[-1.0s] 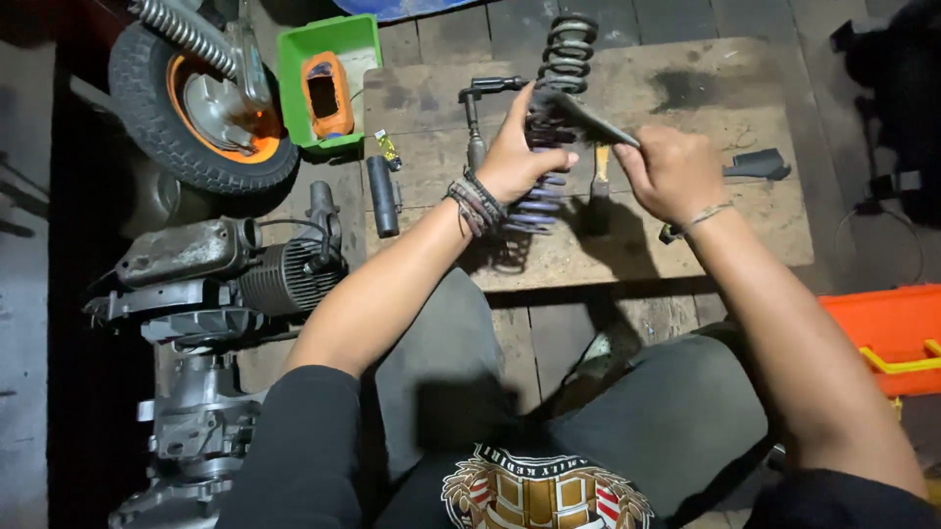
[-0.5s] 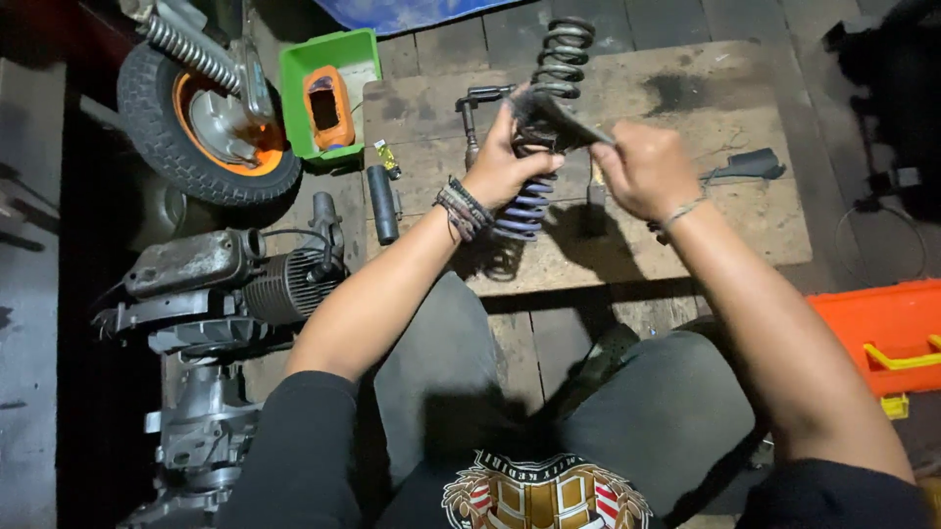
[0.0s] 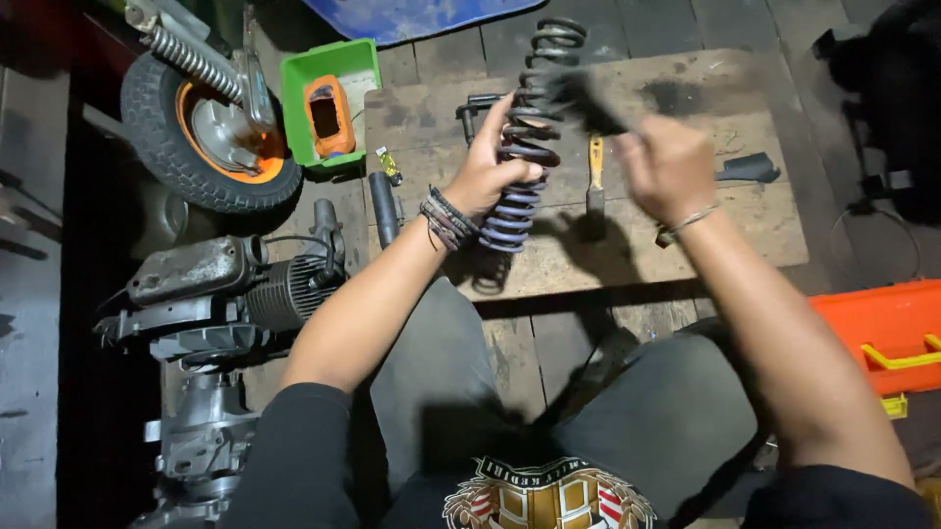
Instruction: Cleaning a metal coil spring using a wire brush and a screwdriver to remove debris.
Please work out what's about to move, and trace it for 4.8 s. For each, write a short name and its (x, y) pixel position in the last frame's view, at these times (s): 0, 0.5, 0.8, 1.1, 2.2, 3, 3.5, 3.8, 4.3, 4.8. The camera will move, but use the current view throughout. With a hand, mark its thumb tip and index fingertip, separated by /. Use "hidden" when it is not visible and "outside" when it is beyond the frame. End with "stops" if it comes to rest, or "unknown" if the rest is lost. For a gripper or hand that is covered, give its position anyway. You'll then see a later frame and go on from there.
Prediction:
metal coil spring: (531, 135) (512, 130) (520, 142) (506, 130) (500, 131) (520, 135) (495, 123) (533, 132) stops
wire brush: (606, 119) (643, 109) (603, 134) (638, 118) (663, 98) (635, 109) (654, 102) (593, 124) (587, 125) (626, 104)
left hand: (539, 163)/(524, 91) (519, 163)/(501, 84) (524, 176)/(509, 91) (513, 155)/(491, 87) (493, 126)/(490, 82) (519, 149)/(520, 100) (488, 132)/(496, 94) (532, 147)/(524, 89) (531, 164)/(518, 94) (546, 159)/(510, 73)
right hand: (622, 132)/(629, 153) (659, 123)/(663, 143) (616, 149)/(624, 145) (647, 139)/(670, 144) (668, 125)/(686, 138) (639, 135)/(654, 150) (661, 126)/(675, 140) (598, 145)/(615, 157) (597, 147)/(618, 155) (631, 130)/(633, 139)

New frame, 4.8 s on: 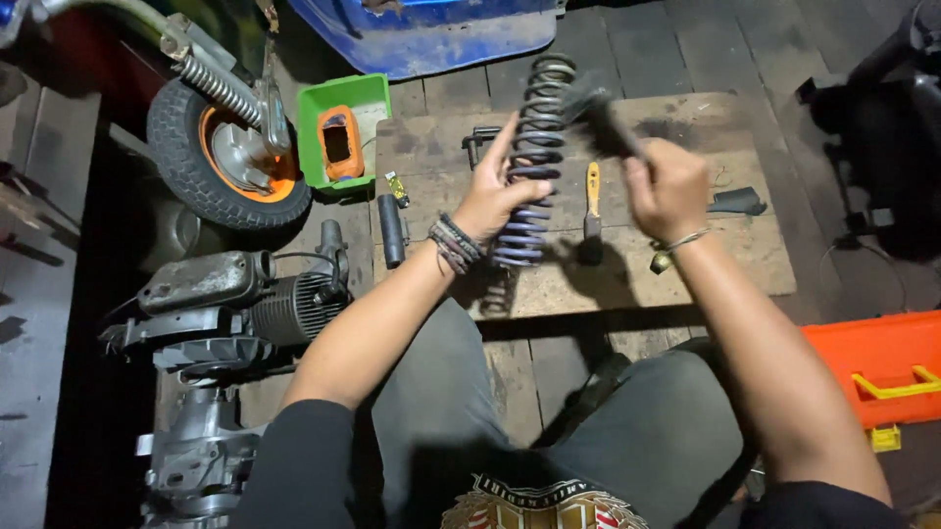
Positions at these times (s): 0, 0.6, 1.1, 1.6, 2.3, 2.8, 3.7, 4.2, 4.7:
metal coil spring: (535, 160) (533, 157) (529, 157) (518, 155) (521, 162) (521, 164) (502, 158) stops
wire brush: (623, 137) (592, 157) (601, 157) (625, 143) (585, 149) (596, 150) (615, 150) (626, 148) (629, 155)
left hand: (549, 184)/(516, 105) (545, 182)/(508, 104) (541, 188)/(505, 102) (536, 181)/(500, 105) (538, 183)/(502, 117) (537, 185)/(501, 120) (514, 171)/(482, 110) (510, 168)/(478, 109) (509, 167)/(486, 108)
right hand: (628, 161)/(630, 169) (603, 174)/(621, 180) (615, 175)/(629, 181) (631, 161)/(646, 180) (592, 170)/(615, 183) (604, 168)/(622, 178) (634, 170)/(651, 178) (640, 172)/(661, 180) (644, 172)/(661, 171)

